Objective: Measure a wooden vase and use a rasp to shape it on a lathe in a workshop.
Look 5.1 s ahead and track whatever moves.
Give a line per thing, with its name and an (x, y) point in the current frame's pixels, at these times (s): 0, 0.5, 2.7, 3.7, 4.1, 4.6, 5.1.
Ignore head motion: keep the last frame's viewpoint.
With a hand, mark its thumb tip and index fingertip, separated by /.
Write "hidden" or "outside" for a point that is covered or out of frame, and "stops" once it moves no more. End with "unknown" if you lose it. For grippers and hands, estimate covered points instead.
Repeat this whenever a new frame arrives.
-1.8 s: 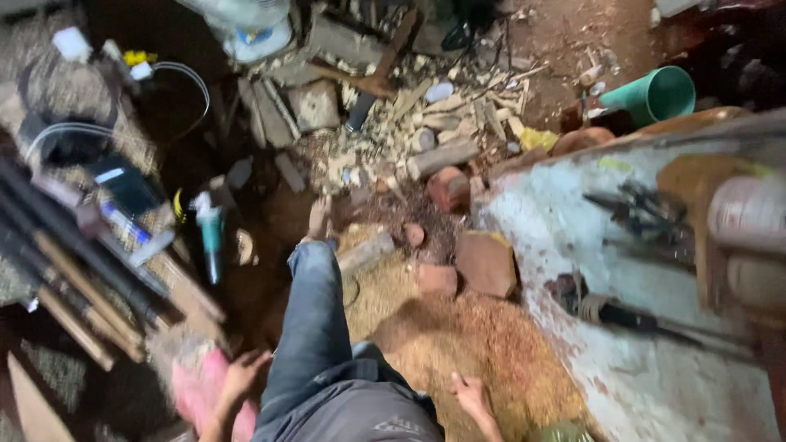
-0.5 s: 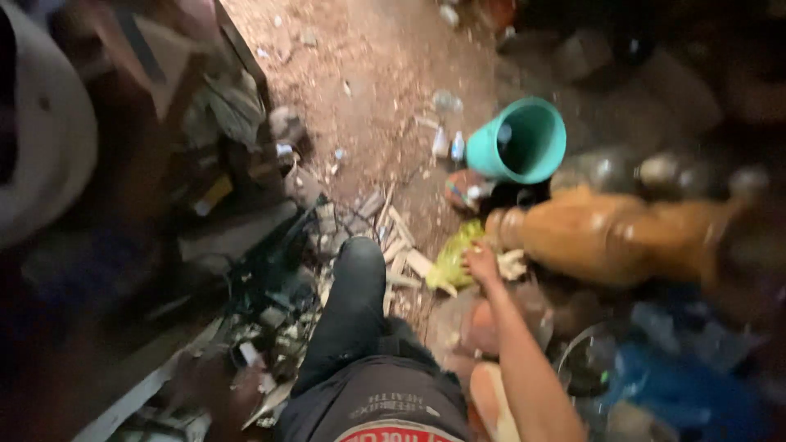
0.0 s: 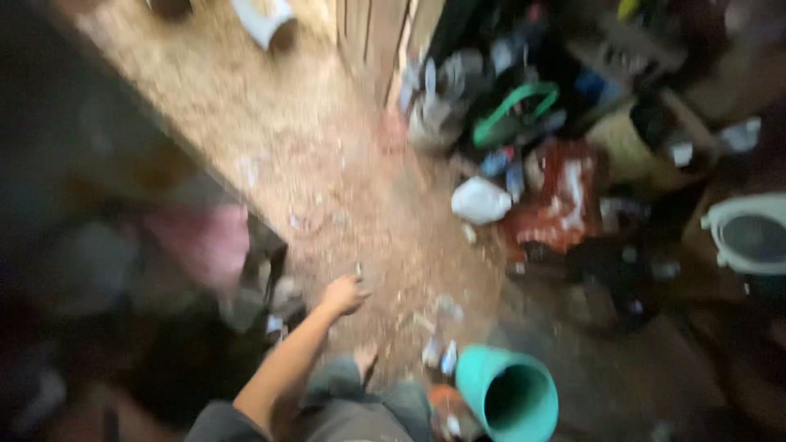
long metal measuring rule: hidden hidden outside (484, 123) (371, 349) outside outside
left hand: (367, 289)/(358, 279) (321, 153)/(311, 148) unknown

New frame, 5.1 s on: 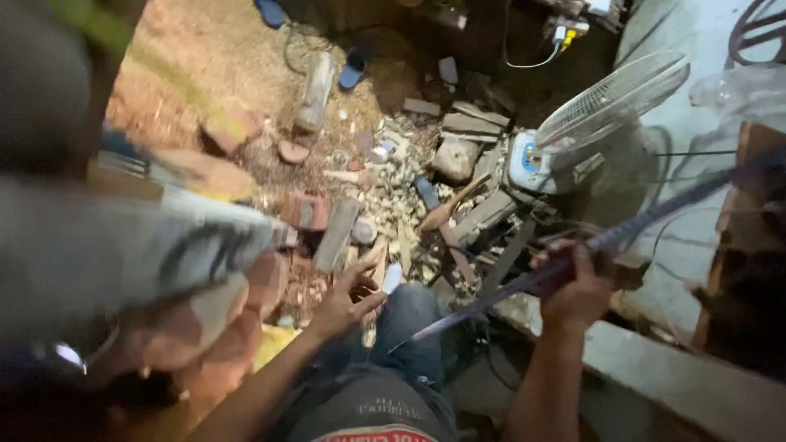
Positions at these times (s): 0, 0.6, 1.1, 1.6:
long metal measuring rule: (589, 246) outside outside outside
left hand: (384, 305)/(377, 273) (283, 121)/(278, 139) (252, 45)/(249, 58) outside
right hand: (577, 258)/(575, 248) outside outside outside

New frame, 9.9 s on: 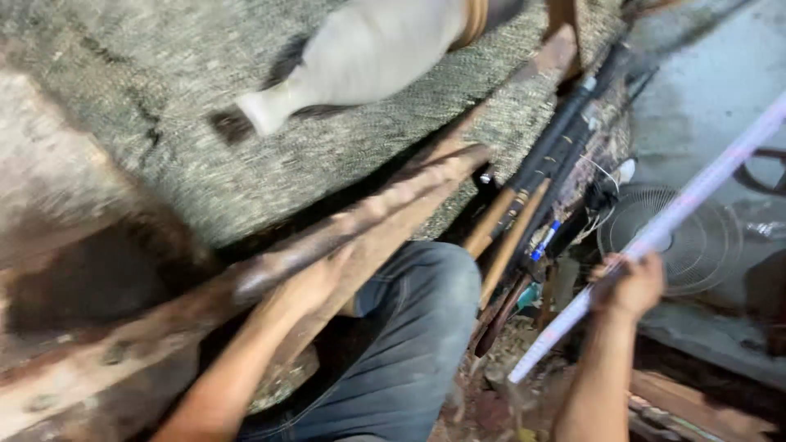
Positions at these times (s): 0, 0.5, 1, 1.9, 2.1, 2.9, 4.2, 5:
long metal measuring rule: (657, 230) (576, 207) (557, 218) stops
turning chisel with black taped handle: hidden (606, 122) (606, 122) (613, 360) (500, 346) (423, 310) (411, 301) (407, 310)
notched wooden tool rest bar: (264, 270) (264, 270) (264, 270) (292, 261) (283, 261) (181, 300) (173, 311) (173, 311)
left hand: (347, 258)/(328, 250) (251, 156)/(193, 88) (286, 150)/(244, 104) (369, 258)/(305, 210) (349, 287)/(300, 250) (311, 229)/(323, 193) (301, 228)/(304, 189) (302, 228)/(307, 187)
right hand: (630, 258)/(636, 246) (561, 248)/(574, 243) (467, 252)/(511, 235) (627, 413)/(587, 376) (538, 428)/(507, 349) (459, 374)/(438, 302) (440, 375)/(420, 294) (425, 387)/(415, 299)

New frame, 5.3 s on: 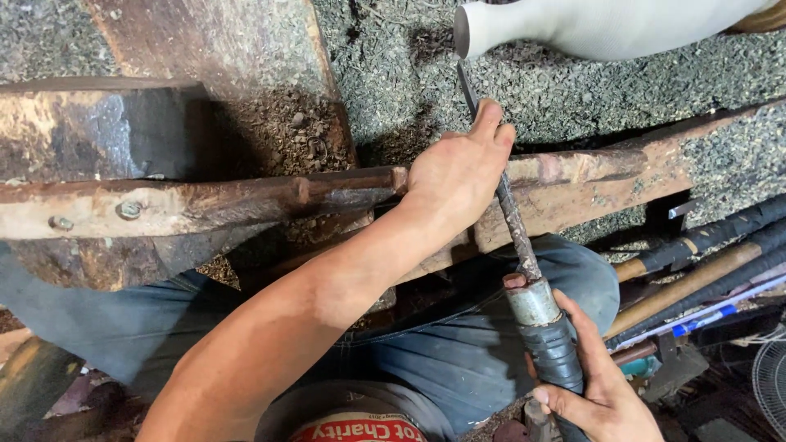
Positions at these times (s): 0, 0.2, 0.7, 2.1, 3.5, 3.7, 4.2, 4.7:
long metal measuring rule: (725, 302) (725, 302) (725, 302) (725, 302) (725, 302) (731, 298) (725, 231) (709, 60)
turning chisel with black taped handle: (532, 301) (534, 299) (513, 308) (507, 306) outside stops
left hand: (463, 167)/(486, 129) (463, 167)/(485, 128) (458, 167)/(488, 124) (464, 167)/(493, 128) (404, 33)/(399, 27) (421, 43)/(405, 36) (400, 138)/(391, 111) (435, 64)/(457, 45)
right hand: (533, 395)/(551, 293) (537, 395)/(551, 297) (501, 401)/(536, 303) (494, 397)/(532, 306) (705, 334)/(701, 337) (634, 335)/(637, 334) outside (772, 84)/(742, 71)

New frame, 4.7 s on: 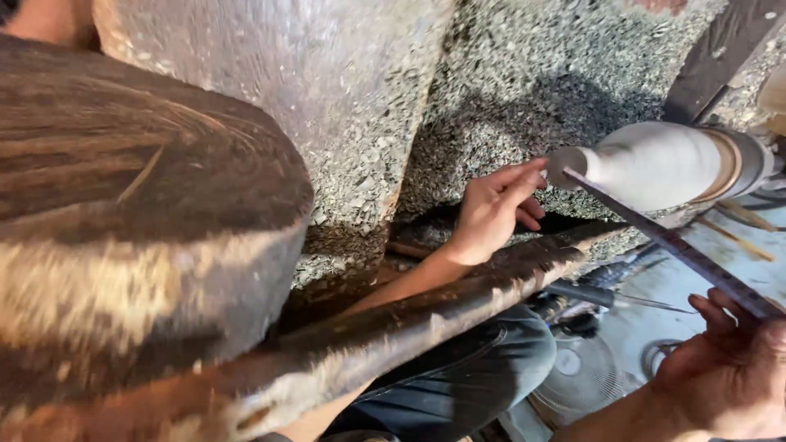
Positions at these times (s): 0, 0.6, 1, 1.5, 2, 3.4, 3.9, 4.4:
long metal measuring rule: (700, 263) (697, 223) (700, 218) (699, 211) (638, 365) (554, 333) stops
turning chisel with black taped handle: (602, 297) (602, 297) (602, 297) (602, 297) (602, 297) (627, 314) hidden hidden
notched wooden tool rest bar: (356, 356) (356, 356) (356, 356) (356, 356) (356, 356) (356, 356) (454, 298) (442, 330)
left hand: (532, 177)/(546, 160) (540, 186)/(546, 162) (543, 191)/(547, 167) (544, 189)/(549, 164) (530, 213)/(534, 189) (586, 246)/(615, 192) (529, 386)/(529, 314) (495, 428)/(448, 386)
right hand: (777, 341)/(752, 313) (771, 308)/(736, 278) (779, 294)/(749, 277) (780, 280)/(743, 261) (718, 423)/(694, 419) (512, 285)/(517, 287) (609, 400)/(608, 395) unknown

